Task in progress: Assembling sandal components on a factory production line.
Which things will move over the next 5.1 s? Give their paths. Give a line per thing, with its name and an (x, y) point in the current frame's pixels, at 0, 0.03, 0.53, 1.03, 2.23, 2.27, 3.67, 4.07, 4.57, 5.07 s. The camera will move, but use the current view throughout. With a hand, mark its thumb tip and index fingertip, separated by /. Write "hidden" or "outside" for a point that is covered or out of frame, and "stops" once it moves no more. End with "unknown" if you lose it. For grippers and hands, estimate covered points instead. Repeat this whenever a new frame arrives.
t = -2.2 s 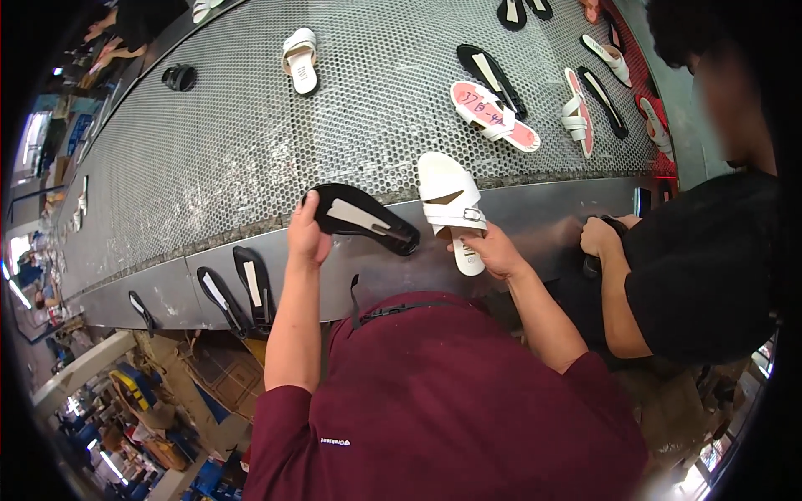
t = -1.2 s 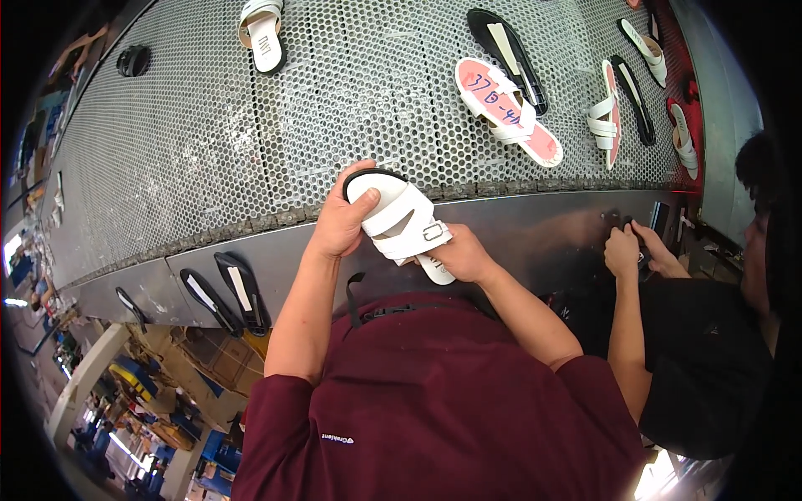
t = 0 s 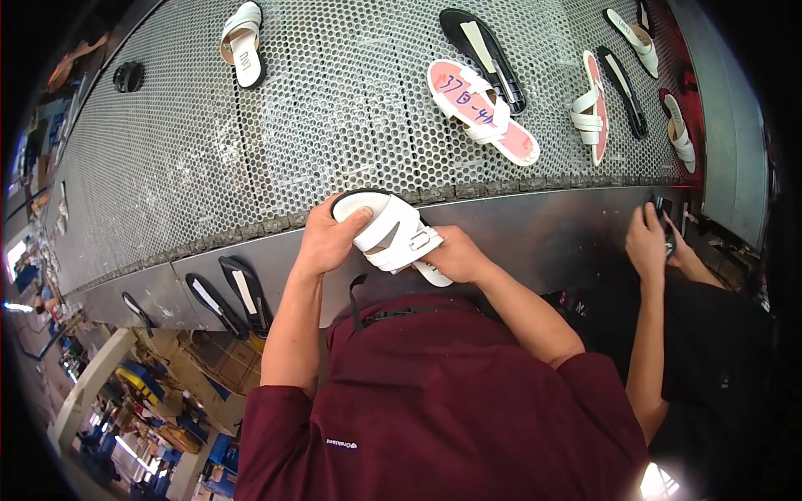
white buckled sandal upper: (391, 234) (391, 234) (403, 252) (408, 244) (446, 241) (447, 241) (483, 236) (492, 227) (508, 218) (520, 220)
black sandal sole: (363, 197) (363, 197) (410, 226) (422, 225) (490, 246) (491, 246) (518, 185) (525, 166) (539, 150) (540, 152)
left hand: (368, 211)/(370, 201) (369, 213)/(370, 203) (369, 220)/(368, 219) (362, 227)/(357, 221) (462, 262)/(480, 229) (462, 262)/(480, 229) (511, 207)/(498, 197) (520, 189)/(507, 184) (512, 171)/(504, 167) (500, 223)/(503, 216)
right hand: (412, 253)/(408, 247) (413, 254)/(408, 247) (418, 259)/(418, 253) (457, 248)/(464, 252) (480, 266)/(481, 220) (480, 266)/(481, 220) (519, 212)/(509, 207) (522, 205)/(510, 200) (524, 210)/(512, 211) (531, 223)/(518, 215)

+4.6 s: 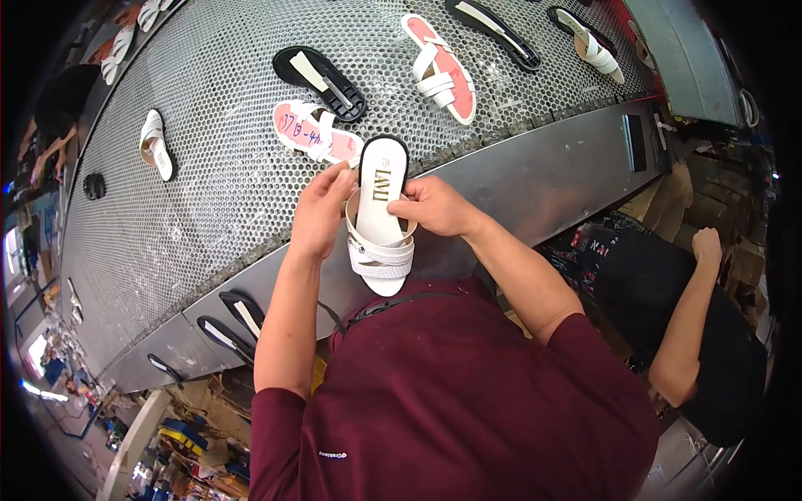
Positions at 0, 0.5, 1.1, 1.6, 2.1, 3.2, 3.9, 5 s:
white buckled sandal upper: (382, 219) (396, 217) (398, 205) (347, 60) (271, 2) stops
white sandal upper with writing on pink underside: (318, 134) (318, 134) (318, 134) (318, 134) (321, 164) (438, 188) (488, 157) (460, 174)
black sandal sole: (320, 83) (320, 83) (320, 83) (320, 83) (315, 79) (429, 199) (430, 193) (413, 172)
left hand: (353, 177)/(358, 173) (375, 227)/(382, 219) (377, 212)/(384, 207) (342, 183)/(358, 182) (352, 196)/(357, 192) (386, 242)/(405, 243) (389, 180)/(359, 169) (393, 147)/(399, 141)
right hand: (388, 207)/(383, 211) (402, 218)/(393, 213) (419, 226)/(406, 213) (390, 101)/(379, 84) (338, 117)/(347, 70) (478, 219)/(475, 164) (502, 184)/(489, 165) (473, 193)/(468, 193)

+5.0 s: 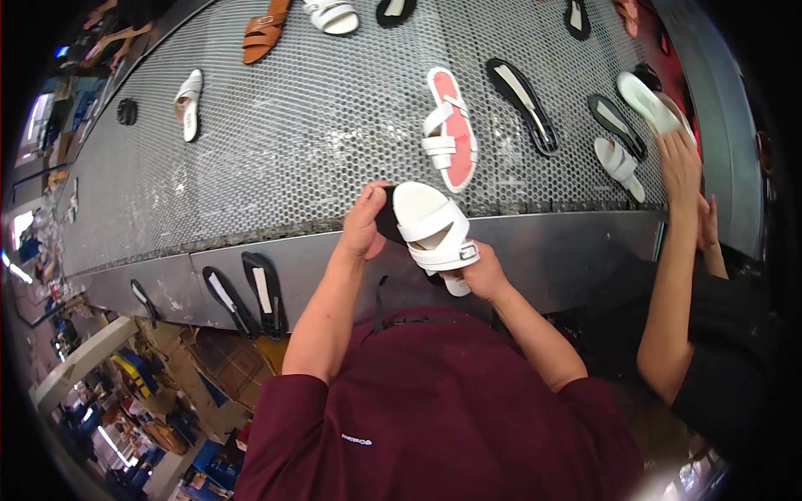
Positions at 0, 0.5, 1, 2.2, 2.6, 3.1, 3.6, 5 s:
white sandal upper with writing on pink underside: (434, 235) (436, 241) (448, 239) (464, 251) (474, 249) (481, 265) (489, 260) (539, 257)
black sandal sole: (391, 219) (411, 193) (422, 194) (433, 214) (440, 211) (481, 246) (492, 246) (552, 269)
left hand: (382, 190)/(392, 185) (421, 212)/(415, 181) (429, 208)/(425, 184) (445, 236)/(446, 227) (428, 241)/(429, 244) (448, 229)/(440, 236) (432, 229)/(426, 233) (523, 280)/(538, 253)
right hand: (449, 256)/(444, 255) (448, 268)/(445, 263) (454, 265)/(449, 260) (474, 266)/(470, 264) (480, 268)/(478, 266) (480, 278)/(486, 272) (508, 271)/(513, 269) (537, 287)/(540, 247)

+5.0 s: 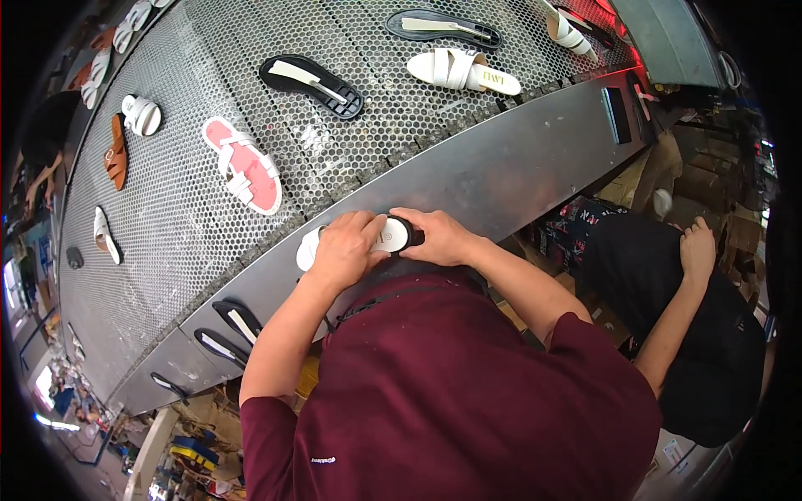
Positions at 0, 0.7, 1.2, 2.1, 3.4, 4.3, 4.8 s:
white sandal upper with writing on pink underside: (353, 242) (378, 229) (387, 209) (422, 175) outside stops
black sandal sole: (407, 232) (422, 211) (403, 143) (419, 101) hidden hidden hidden
white sandal upper with pink underside: (243, 165) (243, 165) (243, 165) (243, 165) (246, 164) (410, 217) (484, 159)
black sandal sole: (312, 86) (312, 86) (312, 86) (312, 86) (312, 86) (312, 86) (402, 169)
left hand: (384, 255)/(383, 223) (404, 239)/(398, 197) (397, 170)/(392, 164) (380, 186)/(395, 180) (276, 201)/(254, 214) (349, 233)/(357, 218) (357, 167)/(317, 168)
right hand: (406, 253)/(393, 211) (414, 219)/(406, 195) (409, 163)/(405, 156) (422, 173)/(408, 173) (320, 54)/(330, 31) (465, 201)/(447, 155) (513, 170)/(503, 160)

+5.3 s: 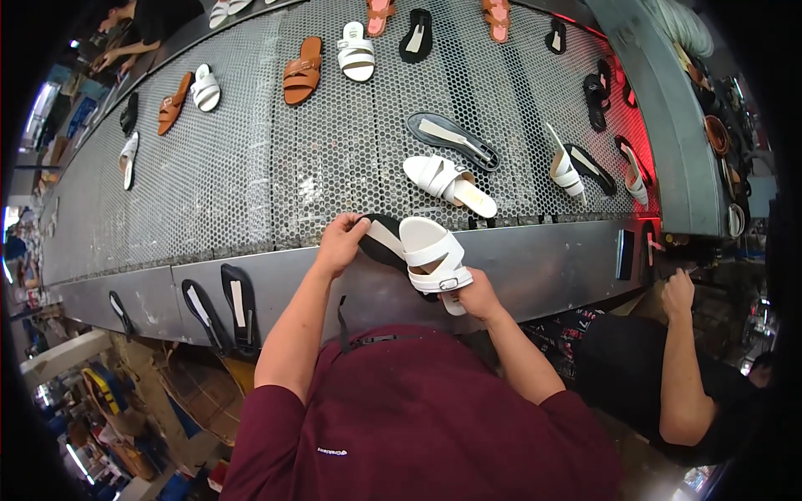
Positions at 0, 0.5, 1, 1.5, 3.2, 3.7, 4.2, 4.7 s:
white sandal upper with pink underside: (435, 261) (420, 246) (428, 245) (437, 246) (462, 262) (463, 260) (483, 257) (491, 253)
black sandal sole: (388, 244) (392, 212) (403, 211) (411, 214) (471, 251) (503, 272) (514, 265) (521, 257)
left hand: (368, 221)/(368, 222) (398, 225)/(394, 200) (410, 224)/(406, 205) (415, 226)/(414, 209) (422, 255)/(417, 240) (472, 289)/(483, 264) (480, 282)/(494, 253) (487, 279)/(499, 247)
right hand: (444, 284)/(439, 282) (429, 276)/(424, 277) (433, 277)/(430, 277) (440, 277)/(436, 278) (474, 278)/(480, 284) (486, 288)/(494, 265) (496, 286)/(497, 252) (501, 269)/(502, 250)

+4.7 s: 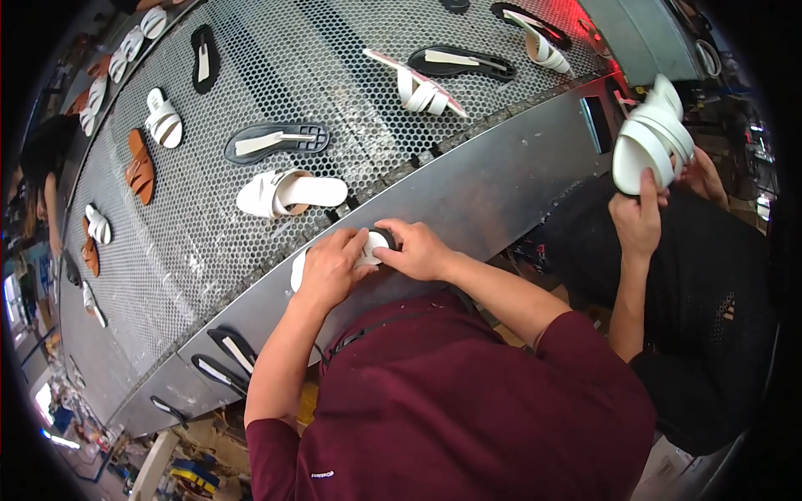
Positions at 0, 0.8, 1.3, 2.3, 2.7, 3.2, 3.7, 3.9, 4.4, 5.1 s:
white sandal upper with pink underside: (338, 259) (367, 242) (376, 232) (401, 221) (404, 211) (296, 137) (207, 65) stops
black sandal sole: (386, 238) (370, 174) (369, 160) (393, 146) (396, 137) hidden hidden hidden hidden hidden
white buckled sandal upper: (291, 194) (291, 194) (291, 194) (291, 194) (291, 194) (291, 194) (288, 199) (294, 195) (417, 214) (447, 211)
black sandal sole: (277, 143) (277, 143) (277, 143) (277, 143) (277, 143) (277, 143) (277, 143) (277, 143) (273, 146) (248, 168)
left hand: (371, 271)/(365, 233) (368, 199)/(362, 193) (363, 187)/(356, 182) (385, 236)/(388, 235) (396, 253)/(394, 235) (324, 174)/(325, 164) (264, 194)/(231, 202) (262, 198)/(237, 195) (252, 154)/(226, 167) (196, 180)/(199, 171)
right hand: (379, 255)/(379, 227) (381, 206)/(371, 196) (384, 231)/(383, 233) (416, 232)/(407, 230) (417, 225)/(406, 222) (421, 238)/(409, 232) (368, 222)/(361, 182) (343, 211)/(339, 167) (437, 221)/(426, 222) (469, 224)/(463, 223)

